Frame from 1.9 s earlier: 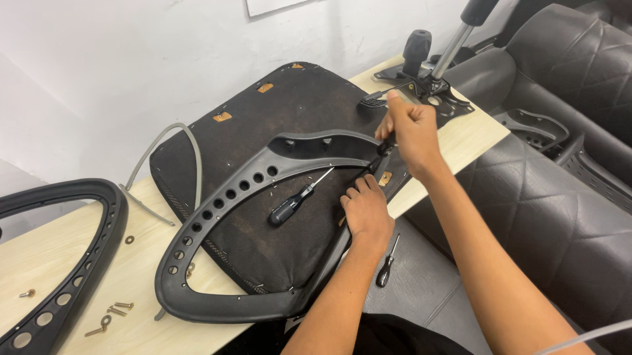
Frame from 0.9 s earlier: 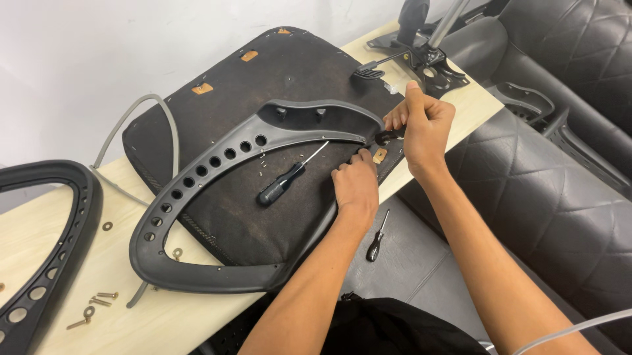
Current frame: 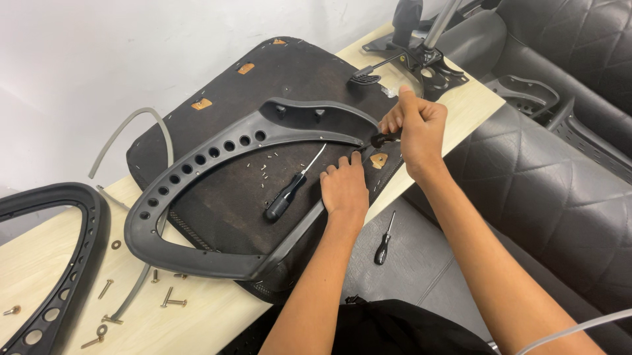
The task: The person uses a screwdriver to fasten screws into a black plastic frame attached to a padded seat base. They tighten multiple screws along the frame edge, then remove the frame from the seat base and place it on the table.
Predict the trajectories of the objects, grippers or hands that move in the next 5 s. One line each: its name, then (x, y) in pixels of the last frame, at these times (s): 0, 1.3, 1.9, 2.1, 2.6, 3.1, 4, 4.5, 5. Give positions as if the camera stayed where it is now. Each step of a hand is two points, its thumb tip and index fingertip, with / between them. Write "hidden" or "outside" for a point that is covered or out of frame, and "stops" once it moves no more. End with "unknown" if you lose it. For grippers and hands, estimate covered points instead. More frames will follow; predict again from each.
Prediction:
large black-handled screwdriver: (385, 138) (398, 127) (399, 125) (396, 119) (401, 117) (399, 119) (367, 143) (351, 164) (325, 230)
left hand: (360, 190)/(352, 155) (361, 193)/(359, 146) (357, 192)/(360, 148) (358, 191)/(360, 150) (360, 192)/(361, 149) (361, 187)/(358, 154) (277, 191)/(265, 185) (266, 186)/(261, 190) (246, 194)/(249, 186)
right hand: (405, 85)/(403, 126) (426, 71)/(422, 109) (427, 65)/(419, 103) (417, 63)/(409, 102) (434, 51)/(417, 83) (416, 69)/(415, 104) (372, 53)/(372, 99) (332, 80)/(342, 122) (255, 203)/(260, 205)

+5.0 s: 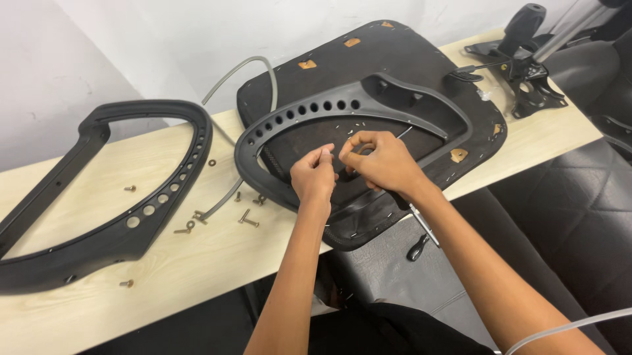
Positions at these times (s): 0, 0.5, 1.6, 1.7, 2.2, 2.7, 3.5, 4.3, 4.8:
large black-handled screwdriver: (400, 199) (358, 202) (346, 174) (338, 171) (288, 143) (294, 142) (322, 150) (279, 117) (269, 119)
black plastic armrest frame: (339, 102) (339, 102) (339, 102) (342, 97) (347, 96) (344, 96) (348, 96) (365, 98) (355, 95)
small silver screw: (327, 151) (302, 162) (286, 152) (281, 153) (274, 153) (275, 153) hidden hidden hidden
left hand: (326, 150)/(328, 145) (301, 162)/(306, 159) (261, 166)/(244, 165) (261, 164)/(243, 164) (255, 155)/(254, 155) (257, 152)/(262, 153) (265, 153)/(254, 157) (276, 164)/(260, 159) (274, 163)/(258, 158)
right hand: (344, 156)/(345, 160) (304, 162)/(307, 166) (291, 151)/(295, 149) (285, 152)/(289, 150) (278, 152)/(283, 149) (279, 154)/(287, 153) (279, 99)/(292, 124) (292, 56)/(297, 90) (273, 68)/(284, 101)

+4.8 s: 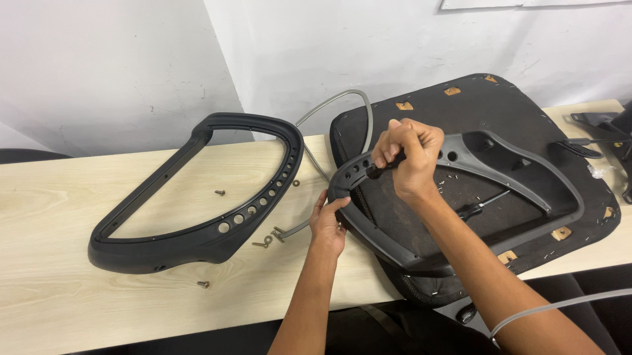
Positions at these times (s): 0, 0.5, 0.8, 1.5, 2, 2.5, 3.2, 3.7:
large black-handled screwdriver: (379, 169) (381, 146) (380, 141) (383, 147) (376, 146) stops
black plastic armrest frame: (446, 152) (453, 155) (458, 159) (459, 156) (455, 155) (461, 157) (453, 154) (450, 153)
right hand: (396, 123)/(399, 155) (377, 114)/(396, 113) (390, 112)/(383, 103) (380, 125)/(382, 105) (374, 124)/(371, 106) (383, 124)/(377, 105) (383, 127)/(388, 116) (386, 132)/(378, 116)

